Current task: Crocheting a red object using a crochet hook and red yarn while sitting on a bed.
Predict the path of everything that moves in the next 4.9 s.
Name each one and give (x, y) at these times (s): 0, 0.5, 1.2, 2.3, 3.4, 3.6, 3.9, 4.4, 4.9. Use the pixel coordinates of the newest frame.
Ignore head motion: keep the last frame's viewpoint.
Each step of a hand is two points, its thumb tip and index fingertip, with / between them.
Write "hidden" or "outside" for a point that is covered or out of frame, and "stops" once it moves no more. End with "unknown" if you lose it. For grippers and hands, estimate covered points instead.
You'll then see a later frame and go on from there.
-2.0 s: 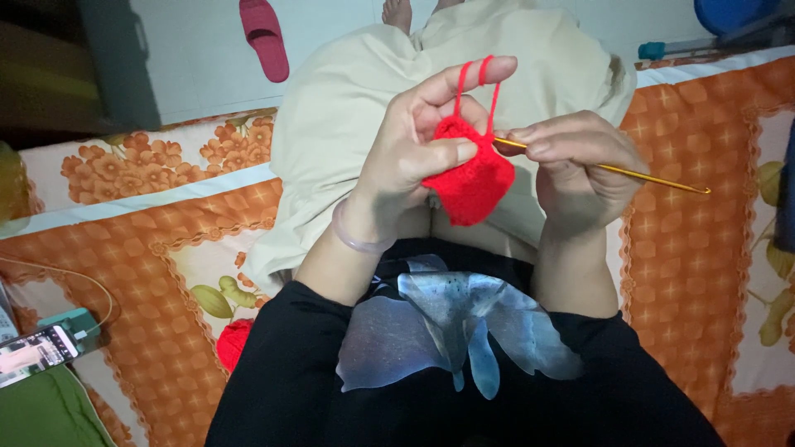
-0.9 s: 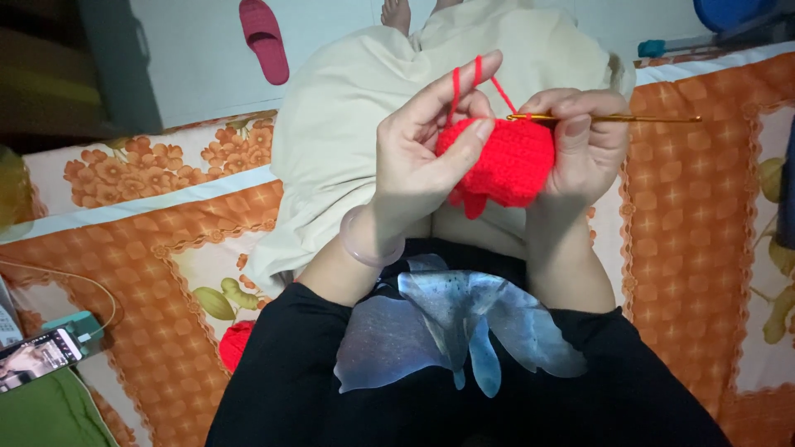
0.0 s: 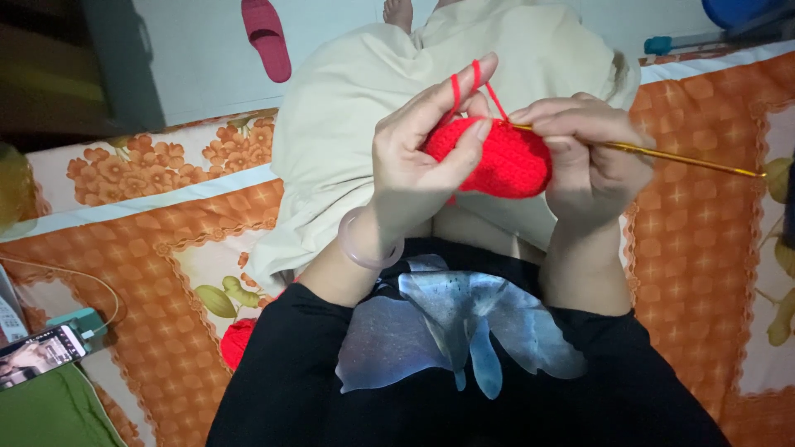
red crochet piece with working yarn: (499, 159) (498, 144) (498, 154) (491, 156) (509, 159) (511, 164) (511, 165) (509, 161) (512, 148)
gold crochet hook: (634, 149) (574, 180) (583, 161) (565, 125) (613, 118) (618, 126) (621, 122) (596, 121) (580, 137)
left hand: (484, 123)/(481, 65) (493, 118)/(467, 53) (488, 112)/(482, 49) (474, 105)/(478, 69) (474, 144)/(487, 144) (447, 128)/(456, 156) (448, 117)/(448, 157) (512, 129)/(495, 45) (505, 122)/(501, 98)
right hand: (556, 131)/(537, 124) (537, 137)/(530, 120) (549, 126)/(540, 120) (563, 119)/(548, 121) (553, 110)/(544, 110) (543, 123)/(532, 122) (545, 122)/(536, 123) (559, 111)/(549, 109) (554, 110)/(555, 92)

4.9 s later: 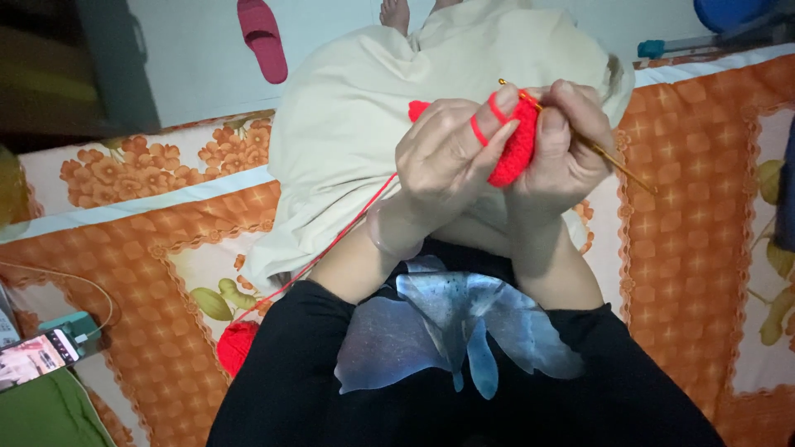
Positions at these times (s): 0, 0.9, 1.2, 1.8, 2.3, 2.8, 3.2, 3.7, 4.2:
red crochet piece with working yarn: (512, 147) (502, 158) (496, 154) (482, 160) (465, 179) (486, 159) (493, 162) stops
gold crochet hook: (579, 135) (546, 103) (550, 103) (596, 147) (606, 132) (574, 128) (578, 121) (605, 112) (627, 135)
left hand: (505, 121)/(501, 97) (486, 128)/(501, 114) (488, 113)/(468, 69) (492, 128)/(467, 33) (474, 144)/(502, 70) (494, 133)/(470, 53) (495, 128)/(481, 49) (482, 122)/(474, 53) (478, 121)/(471, 54)
right hand: (553, 109)/(554, 91) (543, 95)/(531, 73) (546, 99)/(533, 77) (548, 132)/(537, 124) (565, 131)/(546, 130) (548, 126)/(529, 121) (554, 114)/(536, 115) (569, 112)/(551, 112) (558, 122)/(541, 122)

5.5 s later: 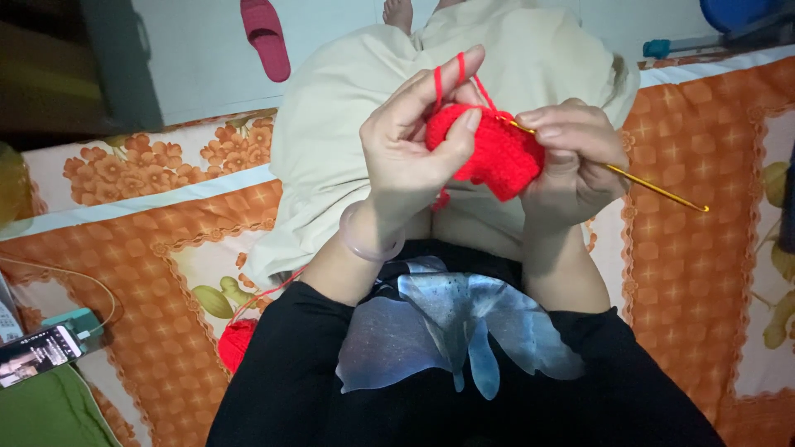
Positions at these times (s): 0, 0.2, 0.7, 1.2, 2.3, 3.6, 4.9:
red crochet piece with working yarn: (492, 151) (496, 154) (498, 158) (509, 155) (502, 167) (477, 186) (502, 175)
gold crochet hook: (601, 163) (605, 130) (586, 135) (600, 135) (581, 136) (625, 135) (540, 108)
left hand: (479, 111)/(470, 55) (478, 109)/(476, 63) (488, 119)/(487, 72) (499, 129)/(501, 80) (514, 135)/(496, 81) (482, 155)/(513, 115) (505, 130)/(502, 95)
right hand: (559, 138)/(544, 140) (571, 119)/(554, 125) (539, 132)/(534, 120) (561, 117)/(561, 108) (551, 123)/(548, 111) (565, 131)/(554, 135) (553, 105)/(538, 102)

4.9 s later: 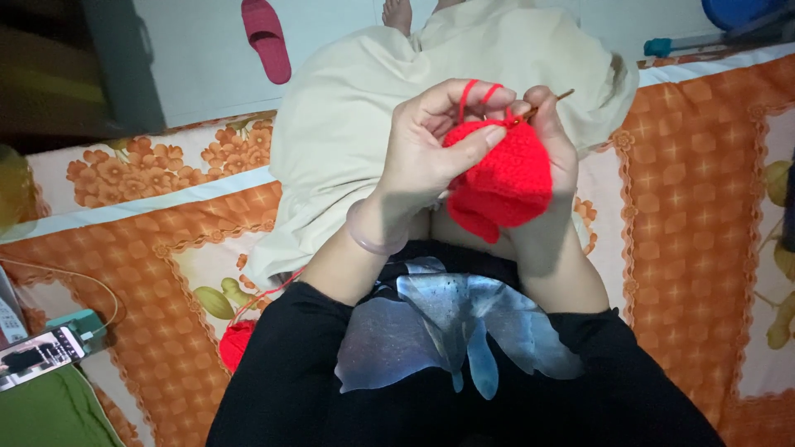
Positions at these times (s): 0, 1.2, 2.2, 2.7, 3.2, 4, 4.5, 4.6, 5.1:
red crochet piece with working yarn: (499, 176) (504, 173) (574, 243) (569, 172) (501, 159) (497, 160) (498, 153) (500, 152) (493, 139)
gold crochet hook: (537, 109) (571, 121) (642, 192) (664, 112) (594, 84) (638, 108) (618, 166) (608, 166) (556, 167)
left hand: (501, 132)/(498, 97) (513, 141)/(516, 107) (534, 208)/(534, 217) (561, 153)/(567, 74) (480, 118)/(480, 53) (479, 122)/(485, 64) (476, 112)/(491, 70) (477, 111)/(494, 72) (489, 106)/(461, 41)
right hand: (550, 106)/(534, 104) (548, 119)/(531, 114) (628, 198)/(617, 194) (644, 111)/(616, 113) (568, 90)/(537, 85) (565, 109)/(553, 103) (545, 126)/(529, 116) (539, 125)/(527, 113) (528, 121)/(525, 105)

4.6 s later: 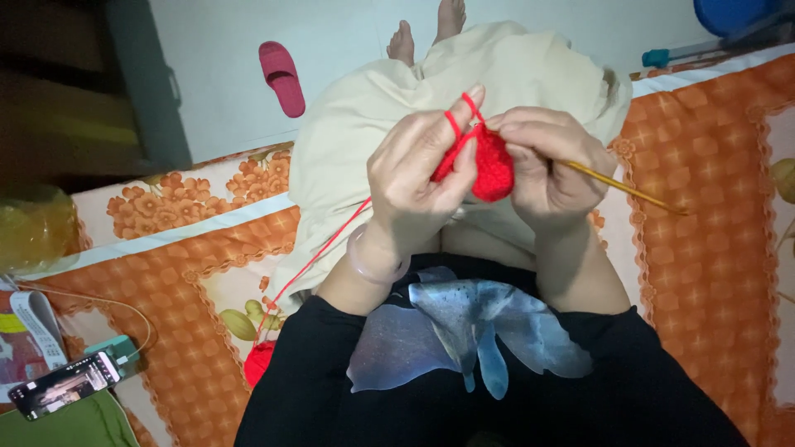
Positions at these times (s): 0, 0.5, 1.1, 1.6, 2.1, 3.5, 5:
red crochet piece with working yarn: (484, 163) (480, 153) (472, 159) (495, 177) (489, 161) (495, 173) (496, 161)
gold crochet hook: (581, 169) (537, 174) (568, 177) (549, 115) (564, 124) (564, 112) (530, 109)
left hand: (463, 129)/(472, 95) (476, 124)/(447, 71) (457, 125)/(445, 82) (484, 126)/(481, 94) (477, 126)/(471, 87) (466, 143)/(463, 107) (479, 125)/(464, 97)
right hand: (516, 138)/(506, 128) (508, 134)/(503, 121) (519, 151)/(511, 146) (537, 116)/(528, 114) (525, 125)/(516, 113) (560, 113)/(546, 105) (529, 102)/(519, 86)

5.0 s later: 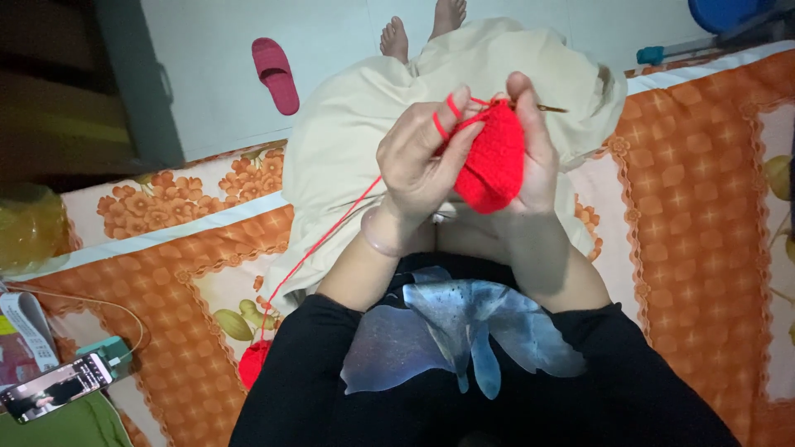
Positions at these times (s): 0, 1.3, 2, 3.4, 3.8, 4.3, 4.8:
red crochet piece with working yarn: (492, 159) (467, 189) (483, 165) (491, 149) (485, 158) (484, 166) (493, 163)
gold crochet hook: (527, 106) (563, 120) (569, 117) (544, 175) (578, 169) (545, 128) (573, 137)
left hand: (475, 122)/(459, 93) (459, 153)/(481, 86) (474, 135)/(465, 83) (484, 139)/(455, 88) (465, 126)/(454, 84) (461, 121)/(456, 92) (485, 136)/(475, 106)
right hand: (525, 99)/(515, 83) (545, 118)/(527, 125) (544, 115)/(528, 116) (520, 147)/(512, 129) (542, 150)/(525, 142) (551, 120)/(529, 123) (538, 122)/(527, 114)

